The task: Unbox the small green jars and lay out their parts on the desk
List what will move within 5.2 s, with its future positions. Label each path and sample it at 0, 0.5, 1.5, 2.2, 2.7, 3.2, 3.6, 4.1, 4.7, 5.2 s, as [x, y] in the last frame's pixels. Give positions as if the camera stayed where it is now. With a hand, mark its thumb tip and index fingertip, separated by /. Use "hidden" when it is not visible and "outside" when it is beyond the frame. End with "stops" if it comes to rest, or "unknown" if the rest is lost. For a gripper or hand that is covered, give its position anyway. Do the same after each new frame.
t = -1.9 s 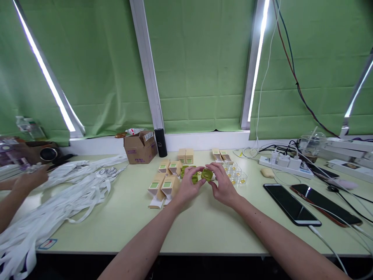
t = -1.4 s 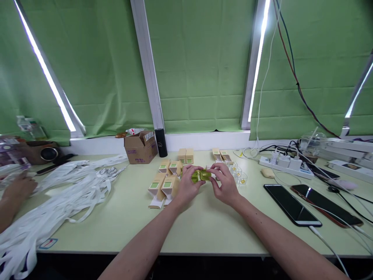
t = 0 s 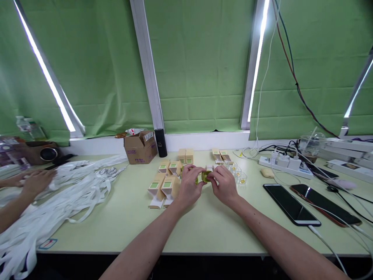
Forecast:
green jar cap: [205, 177] [204, 176] [193, 173] [186, 167] [185, 167] [183, 167] [186, 164] [184, 170] hidden hidden
left hand: [204, 180]/[206, 172] [202, 180]/[205, 171] [195, 175]/[196, 165] [188, 168]/[185, 162] [188, 168]/[184, 162] [187, 164]/[186, 167] [183, 164]/[186, 167] [186, 163]/[187, 170] [182, 180]/[183, 184] [180, 183]/[182, 186]
right hand: [211, 175]/[209, 179] [211, 175]/[209, 180] [210, 176]/[208, 180] [205, 176]/[203, 179] [202, 176]/[202, 178] [206, 185]/[204, 186] [203, 195]/[201, 198] stops

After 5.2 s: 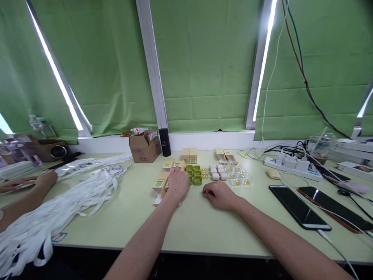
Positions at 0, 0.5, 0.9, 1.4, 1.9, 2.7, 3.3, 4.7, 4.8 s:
small tan carton with green label: [193, 157] [193, 157] [193, 157] [193, 157] [193, 157] [193, 157] [196, 156] [209, 181] [209, 183]
left hand: [184, 182]/[186, 185] [182, 182]/[186, 185] [184, 182]/[187, 185] [183, 173]/[187, 174] [185, 153]/[187, 152] [189, 161]/[192, 156] [195, 159]/[195, 153] [204, 186]/[204, 173] [204, 185]/[204, 175]
right hand: [207, 195]/[204, 197] [207, 194]/[204, 196] [207, 195]/[204, 196] [207, 195]/[204, 196] [206, 195]/[204, 196] [206, 195]/[203, 196] [207, 195]/[203, 196] [211, 190]/[213, 179] [212, 192]/[212, 180]

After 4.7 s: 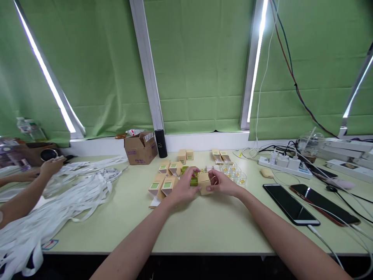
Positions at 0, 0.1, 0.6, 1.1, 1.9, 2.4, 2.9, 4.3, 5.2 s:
small tan carton with green label: [204, 182] [204, 184] [205, 185] [204, 183] [205, 177] [203, 178] [202, 177] [200, 176] [199, 173]
left hand: [200, 187]/[200, 174] [199, 186]/[199, 176] [196, 187]/[199, 177] [208, 192]/[200, 176] [202, 185]/[204, 174] [202, 185]/[204, 173] [201, 184]/[203, 175] [200, 182]/[201, 166] [197, 180]/[200, 165]
right hand: [207, 191]/[209, 180] [208, 193]/[208, 181] [214, 187]/[209, 179] [212, 179]/[214, 183] [207, 180]/[204, 168] [210, 178]/[206, 166] [215, 171]/[210, 164] [207, 175]/[205, 174] [212, 167]/[213, 171]

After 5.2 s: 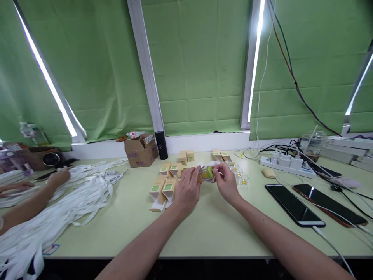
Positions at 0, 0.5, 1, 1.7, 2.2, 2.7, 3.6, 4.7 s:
small tan carton with green label: [199, 175] [191, 164] [190, 166] [197, 173] [202, 172] [204, 170] [203, 168] [206, 168]
green jar cap with pale insert: [208, 173] [215, 176] [208, 191] stops
clear plastic jar base: [204, 175] [211, 178] [208, 197] [209, 200] stops
left hand: [198, 182]/[200, 166] [191, 174]/[186, 159] [186, 167]/[186, 163] [192, 171]/[194, 167] [194, 171]/[197, 167] [201, 178]/[200, 166] [202, 180]/[198, 168] [199, 177]/[199, 167]
right hand: [213, 168]/[214, 172] [216, 168]/[220, 171] [209, 186]/[210, 187] [206, 176]/[202, 175] [207, 175]/[203, 174] [210, 171]/[207, 171] [207, 174]/[206, 170] [211, 168]/[209, 172]

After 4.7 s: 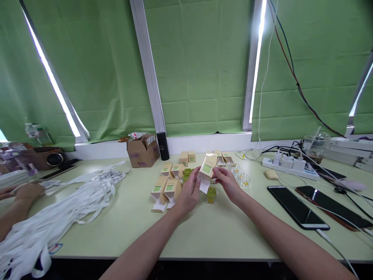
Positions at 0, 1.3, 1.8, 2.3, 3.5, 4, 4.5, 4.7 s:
small tan carton with green label: [207, 169] [208, 172] [209, 174] [207, 170] [194, 150] [201, 157] [208, 158] [208, 158]
left hand: [200, 178]/[201, 168] [199, 176]/[199, 168] [197, 173]/[199, 174] [202, 177]/[199, 178] [189, 156]/[187, 157] [200, 154]/[195, 153] [207, 157]/[203, 154] [207, 162]/[205, 157]
right hand: [213, 169]/[211, 173] [212, 169]/[209, 173] [212, 170]/[210, 171] [216, 169]/[212, 173] [213, 178]/[209, 179] [212, 179]/[207, 180] stops

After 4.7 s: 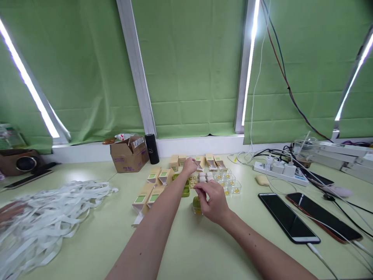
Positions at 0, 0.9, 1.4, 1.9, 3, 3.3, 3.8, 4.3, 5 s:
green jar cap with pale insert: [197, 203] [197, 203] [197, 203] [199, 203] [193, 185] [194, 183] [197, 179] [197, 182] [192, 187]
clear plastic jar base: [198, 212] [198, 212] [198, 212] [199, 212] [198, 189] [202, 184] [200, 187] stops
left hand: [198, 167]/[196, 162] [204, 168]/[203, 164] [198, 168]/[202, 166] [201, 202]/[202, 199] [189, 182]/[189, 179] [190, 186]/[190, 180] [192, 184]/[192, 176] [195, 182]/[194, 178] [191, 182]/[190, 187]
right hand: [199, 190]/[194, 192] [201, 192]/[196, 194] [209, 182]/[204, 181] [213, 177]/[208, 177] [197, 190]/[198, 179] [200, 191]/[200, 176] [203, 181]/[203, 176] [200, 185]/[199, 180] [192, 195]/[194, 182]

